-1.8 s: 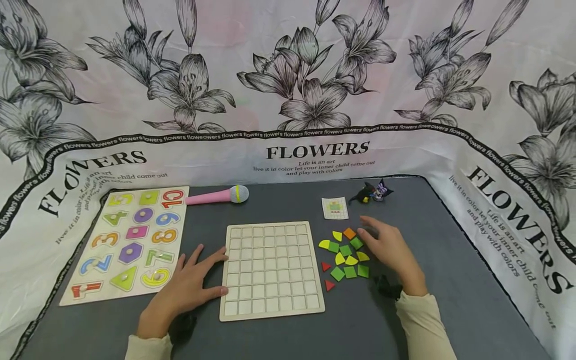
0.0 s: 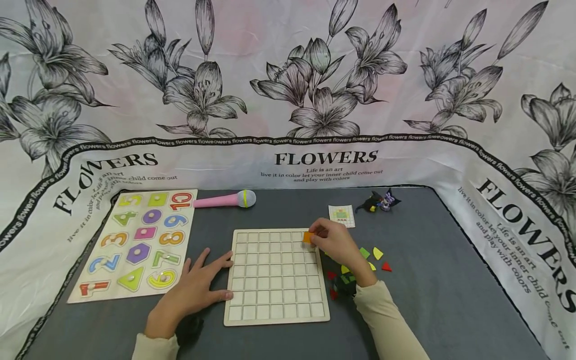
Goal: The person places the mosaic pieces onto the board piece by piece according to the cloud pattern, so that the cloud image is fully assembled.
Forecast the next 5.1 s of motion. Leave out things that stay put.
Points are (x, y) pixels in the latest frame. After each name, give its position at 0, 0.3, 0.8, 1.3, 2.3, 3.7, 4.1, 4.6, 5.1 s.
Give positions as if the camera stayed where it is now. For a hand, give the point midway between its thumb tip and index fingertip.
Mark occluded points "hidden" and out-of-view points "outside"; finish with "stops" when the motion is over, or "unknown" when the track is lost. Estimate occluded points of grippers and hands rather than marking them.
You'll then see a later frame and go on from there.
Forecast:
orange square mosaic piece: (308, 237) (288, 240) (276, 244) stops
yellow quarter-circle mosaic piece: (344, 244) (344, 244) (344, 244) (344, 244) (344, 244) (342, 242) (344, 242) (340, 237) (320, 236)
right hand: (314, 235) (294, 238) (282, 242) (281, 243) (280, 240) (346, 240) (344, 243) (343, 235) (323, 235)

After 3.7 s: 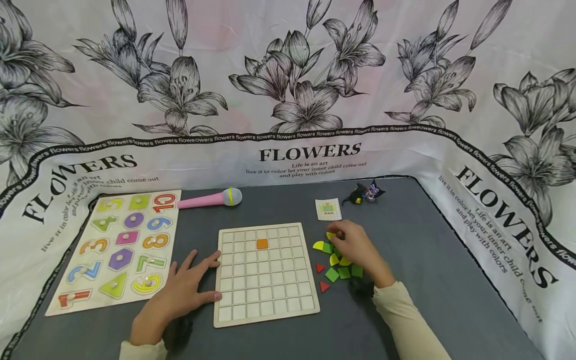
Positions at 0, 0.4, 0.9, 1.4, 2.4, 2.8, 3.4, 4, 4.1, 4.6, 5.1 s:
yellow quarter-circle mosaic piece: (329, 236) (331, 235) (327, 231) (307, 231) (272, 243) stops
right hand: (333, 233) (331, 237) (330, 229) (310, 230) (276, 241) (275, 240) (275, 240) (299, 238) (304, 239) (320, 243) (322, 244)

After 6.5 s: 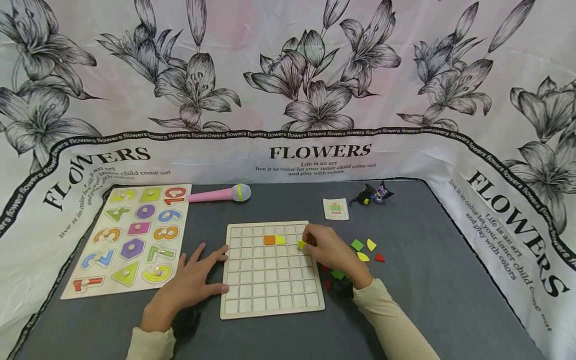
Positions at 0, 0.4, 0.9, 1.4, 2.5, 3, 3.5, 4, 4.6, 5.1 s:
yellow quarter-circle mosaic piece: (301, 245) (294, 248) stops
yellow quarter-circle mosaic piece: (371, 244) (371, 244) (371, 244) (371, 244) hidden (370, 244) (371, 242) (368, 241) (354, 235) (336, 236)
right hand: (308, 244) (300, 247) (296, 248) (296, 248) (359, 239) (371, 245) (375, 243) (371, 235) (355, 233) (338, 232)

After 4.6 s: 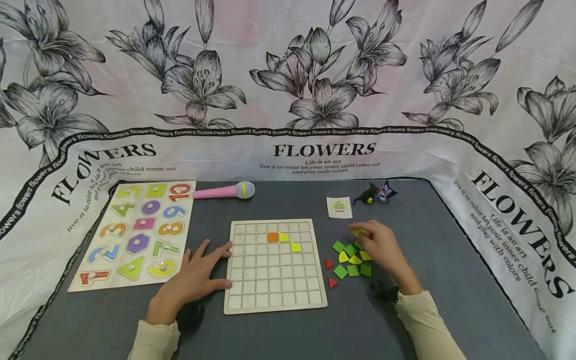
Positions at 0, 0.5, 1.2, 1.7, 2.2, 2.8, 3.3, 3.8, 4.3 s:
yellow quarter-circle mosaic piece: (357, 233) (339, 234) (317, 246) (304, 252) (296, 258) stops
right hand: (359, 231) (342, 229) (321, 243) (310, 249) (301, 253) (301, 254) (301, 252) (305, 254) (337, 253)

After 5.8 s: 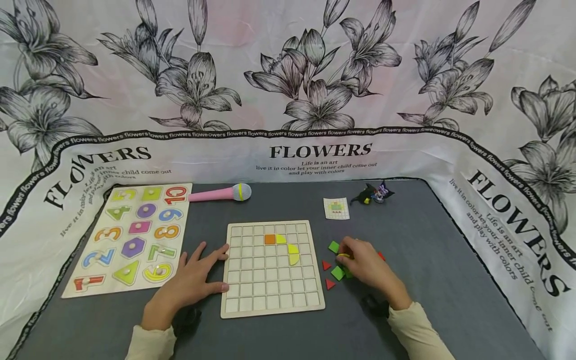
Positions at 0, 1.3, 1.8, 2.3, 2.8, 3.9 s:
yellow quarter-circle mosaic piece: (343, 256) (298, 241) (280, 237) (263, 239) (258, 241) (257, 240)
right hand: (342, 255) (303, 238) (283, 237) (269, 236) stops

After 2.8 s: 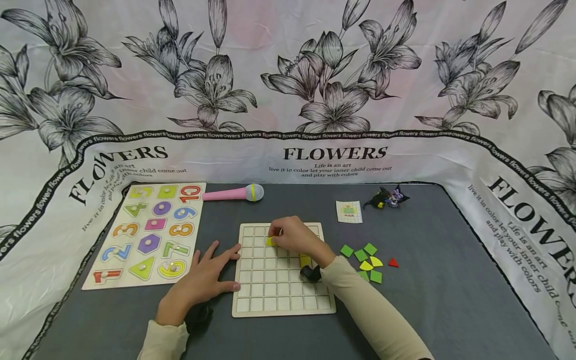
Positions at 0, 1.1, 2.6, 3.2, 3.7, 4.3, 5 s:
yellow quarter-circle mosaic piece: (376, 262) (376, 262) (376, 262) (376, 262) (375, 260) (372, 254) (308, 243)
right hand: (275, 239) (277, 236) (352, 236) (377, 249) (376, 262) (373, 254) (311, 241)

